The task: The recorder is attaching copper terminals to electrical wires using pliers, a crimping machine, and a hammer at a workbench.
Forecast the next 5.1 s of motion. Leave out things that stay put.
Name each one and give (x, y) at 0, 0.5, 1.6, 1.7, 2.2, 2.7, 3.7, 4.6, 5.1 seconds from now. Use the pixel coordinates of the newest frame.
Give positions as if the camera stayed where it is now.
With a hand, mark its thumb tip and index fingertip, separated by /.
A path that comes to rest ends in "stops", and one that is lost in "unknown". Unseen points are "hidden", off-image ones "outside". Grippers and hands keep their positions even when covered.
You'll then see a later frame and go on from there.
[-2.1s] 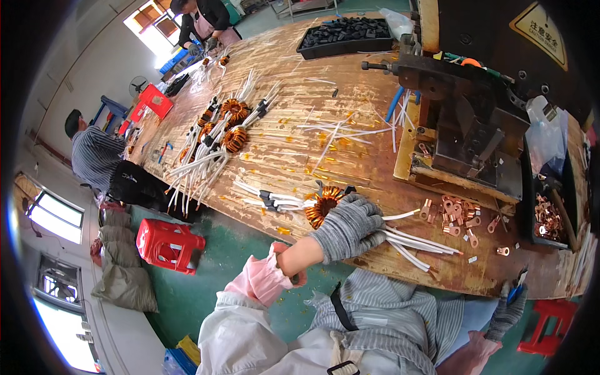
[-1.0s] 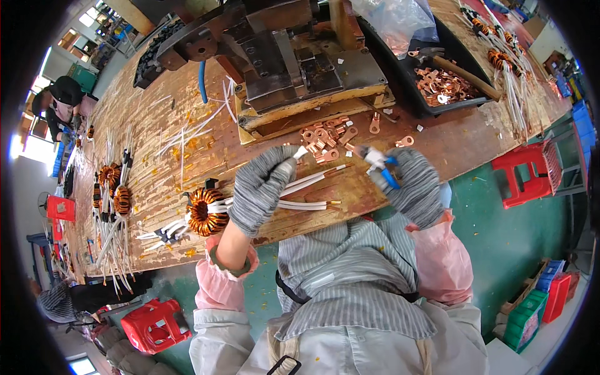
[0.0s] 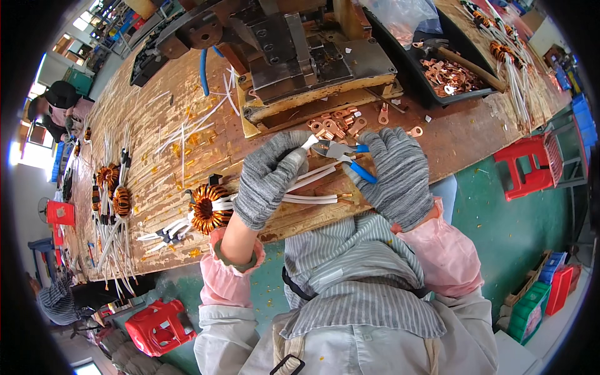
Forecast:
blue-handled cutting pliers: (356, 160) (349, 161) (355, 178) (351, 182) (352, 190) (353, 192) (352, 203) (367, 200) (364, 201)
left hand: (298, 152)/(304, 138) (300, 151)/(305, 145) (298, 155)/(302, 152) (298, 156)/(301, 156) (299, 164)/(300, 157) (298, 164)/(300, 161) (293, 178)/(298, 169) (304, 189)/(307, 182) (305, 193)/(307, 184)
right hand: (353, 169)/(368, 136) (345, 167)/(361, 144) (342, 188)/(353, 170) (339, 195)/(348, 177) (337, 207)/(337, 203) (339, 209)/(332, 204) (343, 224)/(328, 221) (362, 219)/(345, 218) (356, 224)/(345, 215)

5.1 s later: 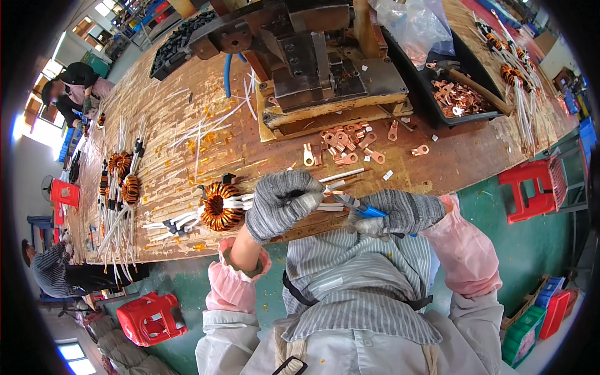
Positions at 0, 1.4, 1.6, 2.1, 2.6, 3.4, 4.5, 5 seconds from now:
blue-handled cutting pliers: (369, 211) (374, 218) (371, 215) (369, 211) (397, 181) (360, 176) (366, 177) (363, 181)
left hand: (315, 198)/(318, 190) (318, 212)/(320, 203) (318, 212)/(317, 202) (318, 213)/(320, 202) (315, 181)/(320, 174) (317, 171)/(317, 162) (315, 187)/(322, 182) (315, 182)/(321, 180)
right hand: (360, 231)/(350, 223) (369, 240)/(347, 219) (364, 236)/(345, 219) (357, 232)/(342, 211) (374, 191)/(377, 176) (355, 179)/(367, 157) (356, 181)/(361, 162) (349, 188)/(357, 163)

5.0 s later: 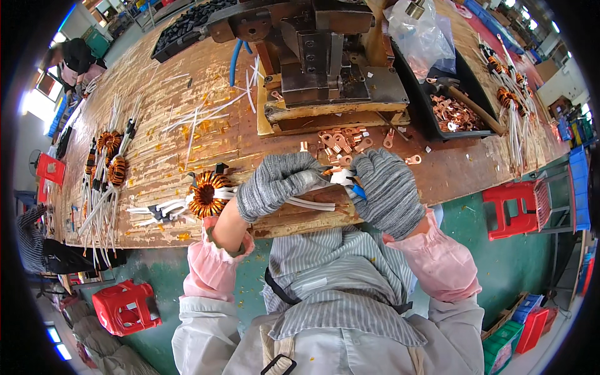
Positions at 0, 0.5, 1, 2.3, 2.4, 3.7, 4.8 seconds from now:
copper toroidal coil with white wire leads: (210, 194) (214, 193) (215, 193) (216, 194) (218, 195) (220, 193) (225, 193)
blue-handled cutting pliers: (357, 184) (408, 173) (400, 189) (391, 207) (394, 207) (408, 214) (461, 164)
left hand: (312, 179)/(317, 178) (336, 185)/(314, 183) (327, 170)/(324, 160) (324, 207)/(327, 193) (325, 209)/(327, 195) (315, 212)/(315, 202) (296, 201)/(292, 165)
right hand: (343, 190)/(354, 166) (396, 166)/(392, 163) (381, 185)/(396, 172) (366, 213)/(368, 186) (371, 212)/(373, 183) (411, 196)/(400, 202) (448, 162)/(456, 146)

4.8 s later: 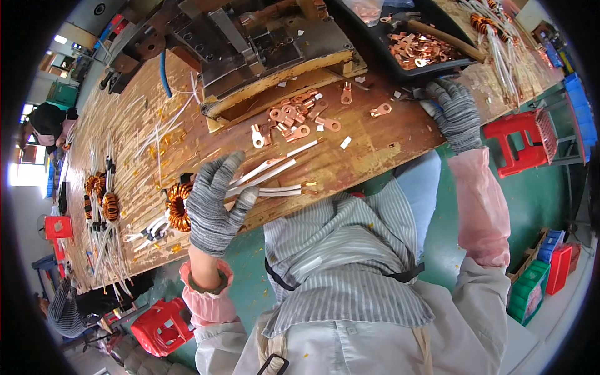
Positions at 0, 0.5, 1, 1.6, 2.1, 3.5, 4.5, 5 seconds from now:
blue-handled cutting pliers: (441, 101) (432, 96) (432, 96) (432, 96) (434, 99) (462, 72) (338, 186) (329, 184)
left hand: (255, 191)/(239, 156) (255, 187)/(250, 173) (256, 190)/(253, 175) (274, 193)/(286, 174) (273, 196)/(281, 180) (268, 195)/(277, 177) (276, 202)/(283, 182) (274, 197)/(279, 182)
right hand: (426, 102)/(431, 83) (370, 147)/(370, 126) (303, 179)/(303, 162) (317, 192)/(315, 182) (432, 113)/(440, 101) (454, 71)/(450, 72) (342, 198)/(344, 153) (332, 200)/(336, 152)

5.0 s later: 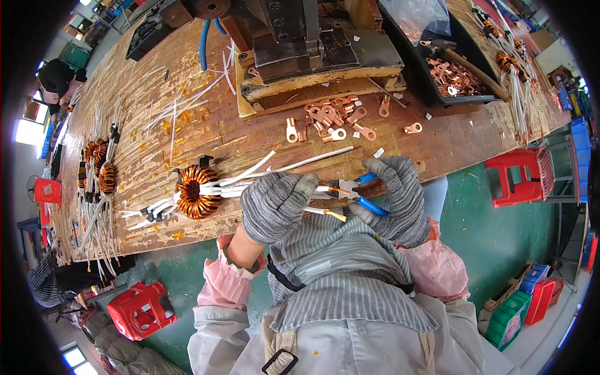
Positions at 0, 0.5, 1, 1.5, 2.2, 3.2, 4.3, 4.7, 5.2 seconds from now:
copper toroidal coil with white wire leads: (199, 192) (198, 192) (193, 195) (189, 198) (196, 198) (207, 193) (208, 193) (230, 194) (206, 190)
blue-handled cutting pliers: (366, 191) (358, 184) (346, 177) (343, 195) (433, 145) (409, 207) (423, 205) (423, 208) (422, 210)
left hand: (301, 195)/(313, 181) (300, 185)/(308, 168) (290, 179)/(292, 167) (285, 175)/(294, 163) (320, 167)/(300, 157) (309, 236)/(319, 226) (227, 130)/(237, 116) (263, 179)/(259, 154) (315, 197)/(311, 183)
right hand: (358, 207)/(373, 161) (354, 197)/(365, 160) (345, 188)/(350, 141) (341, 205)/(330, 189) (423, 141)/(413, 123) (398, 215)/(403, 176) (413, 207)/(421, 177) (412, 210)/(420, 182) (404, 216)/(415, 190)

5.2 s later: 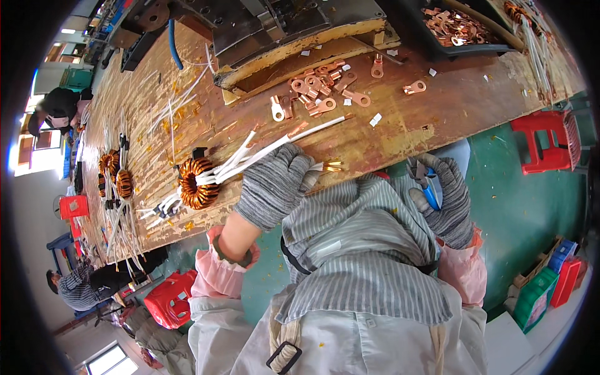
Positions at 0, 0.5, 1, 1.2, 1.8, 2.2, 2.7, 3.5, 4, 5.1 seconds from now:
copper toroidal coil with white wire leads: (199, 183) (190, 183) (183, 184) (183, 185) (185, 186) (178, 190) (175, 190) (184, 182) (184, 182) (190, 183)
blue-handled cutting pliers: (428, 186) (399, 175) (341, 143) (330, 142) (323, 158) (324, 156) (330, 162) (347, 151) (338, 146) (341, 153)
left hand: (313, 175)/(306, 160) (279, 137)/(282, 135) (268, 140)/(259, 138) (272, 144)/(256, 142) (274, 142)/(270, 130) (261, 157)/(269, 141) (286, 161)/(281, 142) (280, 141)/(270, 125) (288, 146)/(284, 133) (314, 152)/(306, 139)
right hand: (415, 191)/(425, 159) (396, 182)/(403, 142) (339, 164)/(347, 120) (328, 159)/(334, 119) (316, 171)/(326, 152) (312, 171)/(319, 125) (321, 188)/(320, 160) (346, 165)/(353, 116) (331, 158)/(341, 114) (333, 167)/(343, 132)

